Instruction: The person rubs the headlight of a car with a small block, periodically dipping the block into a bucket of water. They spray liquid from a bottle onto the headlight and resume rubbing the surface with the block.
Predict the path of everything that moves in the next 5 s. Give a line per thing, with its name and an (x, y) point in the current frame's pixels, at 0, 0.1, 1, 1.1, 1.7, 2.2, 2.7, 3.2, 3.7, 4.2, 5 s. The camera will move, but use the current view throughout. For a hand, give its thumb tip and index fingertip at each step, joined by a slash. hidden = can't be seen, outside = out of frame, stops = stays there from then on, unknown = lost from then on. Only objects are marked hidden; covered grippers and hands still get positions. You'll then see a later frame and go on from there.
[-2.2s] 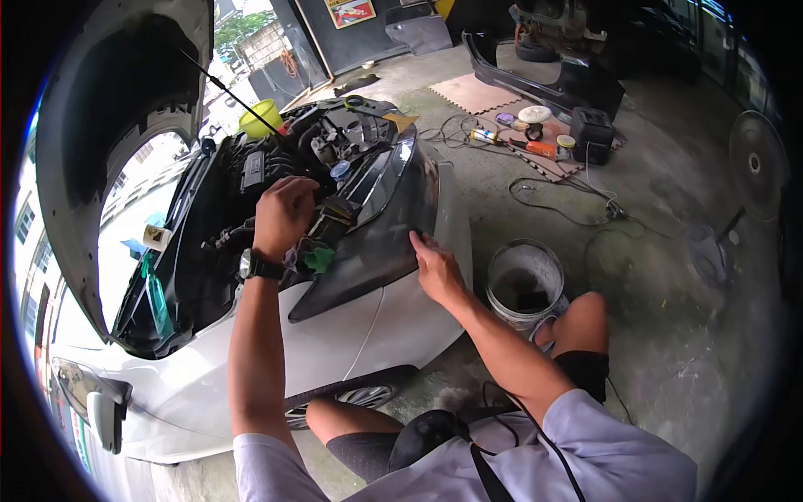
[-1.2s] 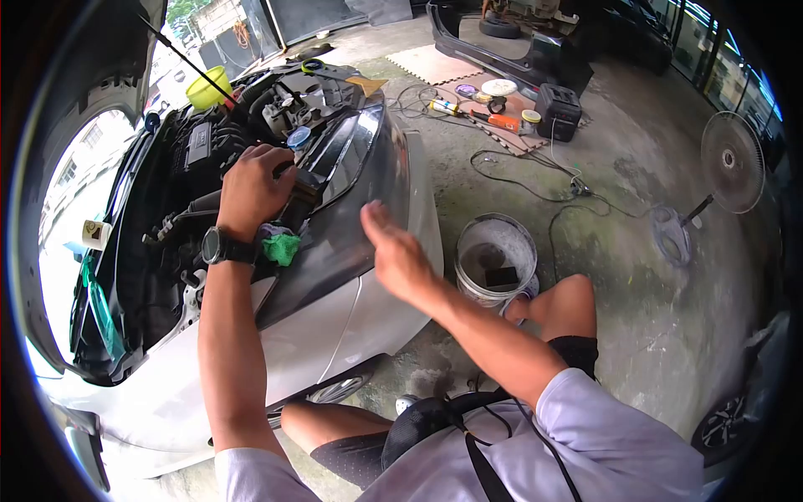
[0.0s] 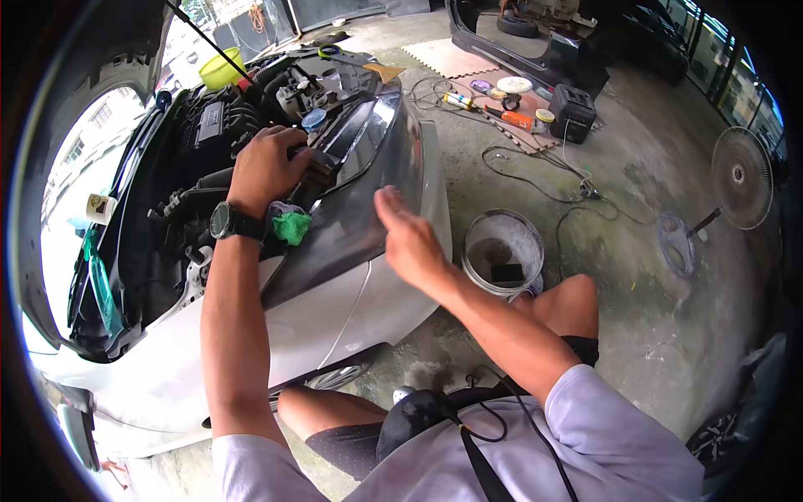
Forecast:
small dark sanding block: (389, 193) (379, 218) (388, 192) (389, 214) (391, 206) (409, 191) (398, 204) (392, 183) (385, 217) (362, 204) (389, 196)
left hand: (307, 149)/(302, 135) (308, 151)/(304, 137) (308, 150)/(302, 135) (308, 153)/(302, 138) (322, 155)/(304, 137) stops
right hand: (393, 235)/(380, 197) (390, 258)/(370, 221) (394, 227)/(379, 189) (399, 252)/(384, 216) (399, 244)/(382, 205) (413, 222)/(403, 187) (407, 239)/(394, 204) (402, 217)/(389, 179) (400, 254)/(381, 221) (373, 240)/(351, 207) (405, 231)/(390, 198)

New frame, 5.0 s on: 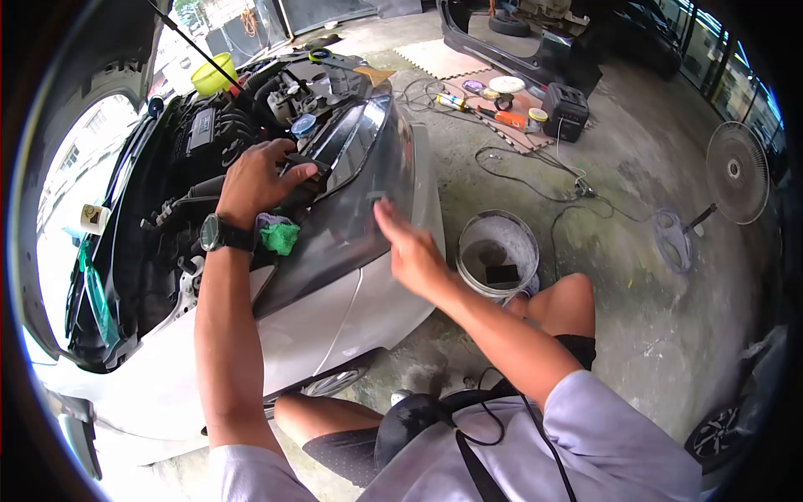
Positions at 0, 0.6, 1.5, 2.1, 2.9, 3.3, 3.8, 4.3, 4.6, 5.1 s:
small dark sanding block: (379, 202) (381, 201) (386, 178) (393, 177) (395, 192) (407, 180) (394, 168) (401, 170) (396, 177) (393, 157)
right hand: (396, 237)/(380, 204) (392, 239)/(374, 205) (396, 209)/(380, 178) (400, 199)/(387, 168) (404, 219)/(390, 187) (409, 199)/(399, 168) (401, 192)/(391, 161) (408, 193)/(396, 161) (405, 201)/(392, 170) (399, 175)/(387, 147)

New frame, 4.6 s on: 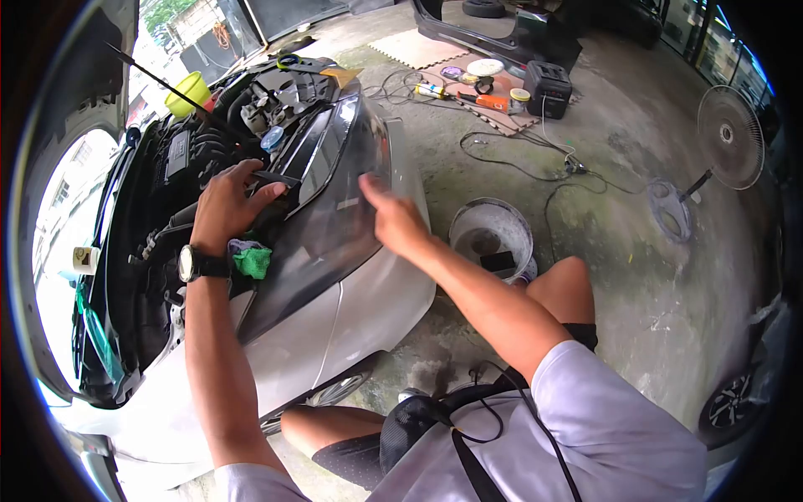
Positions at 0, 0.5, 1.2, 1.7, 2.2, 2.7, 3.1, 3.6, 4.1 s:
small dark sanding block: (369, 181) (364, 160) (350, 185) (376, 181) (367, 173) (379, 176) (371, 179) (380, 179) (365, 200)
left hand: (281, 185)/(257, 160) (282, 184)/(259, 162) (282, 185)/(259, 162) (279, 186)/(256, 163) (281, 185)/(259, 163) (278, 186)/(258, 162) (280, 187)/(258, 163) (279, 186)/(257, 162) (265, 190)/(248, 163)
right hand: (382, 205)/(364, 174) (372, 179)/(356, 151) (367, 206)/(342, 176) (389, 203)/(370, 174) (375, 194)/(361, 167) (389, 191)/(382, 168) (375, 197)/(373, 172) (387, 197)/(382, 173) (379, 228)/(367, 191)

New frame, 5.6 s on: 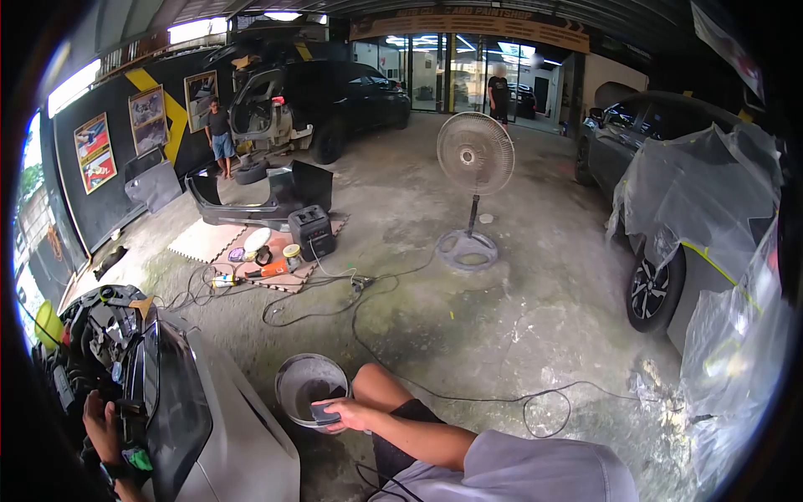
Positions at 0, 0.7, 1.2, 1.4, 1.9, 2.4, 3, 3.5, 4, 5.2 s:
small dark sanding block: (325, 413) (329, 412) (328, 412) (328, 413) (395, 241) (335, 347) (212, 398) (190, 395) (182, 375) (196, 390)
right hand: (323, 407)/(310, 402) (326, 407)/(313, 401) (324, 407)/(313, 402) (325, 407)/(313, 402) (419, 217)/(417, 214) (336, 343)/(324, 331) (219, 406)/(205, 389) (205, 409)/(185, 391) (192, 386)/(174, 369) (209, 405)/(190, 386)

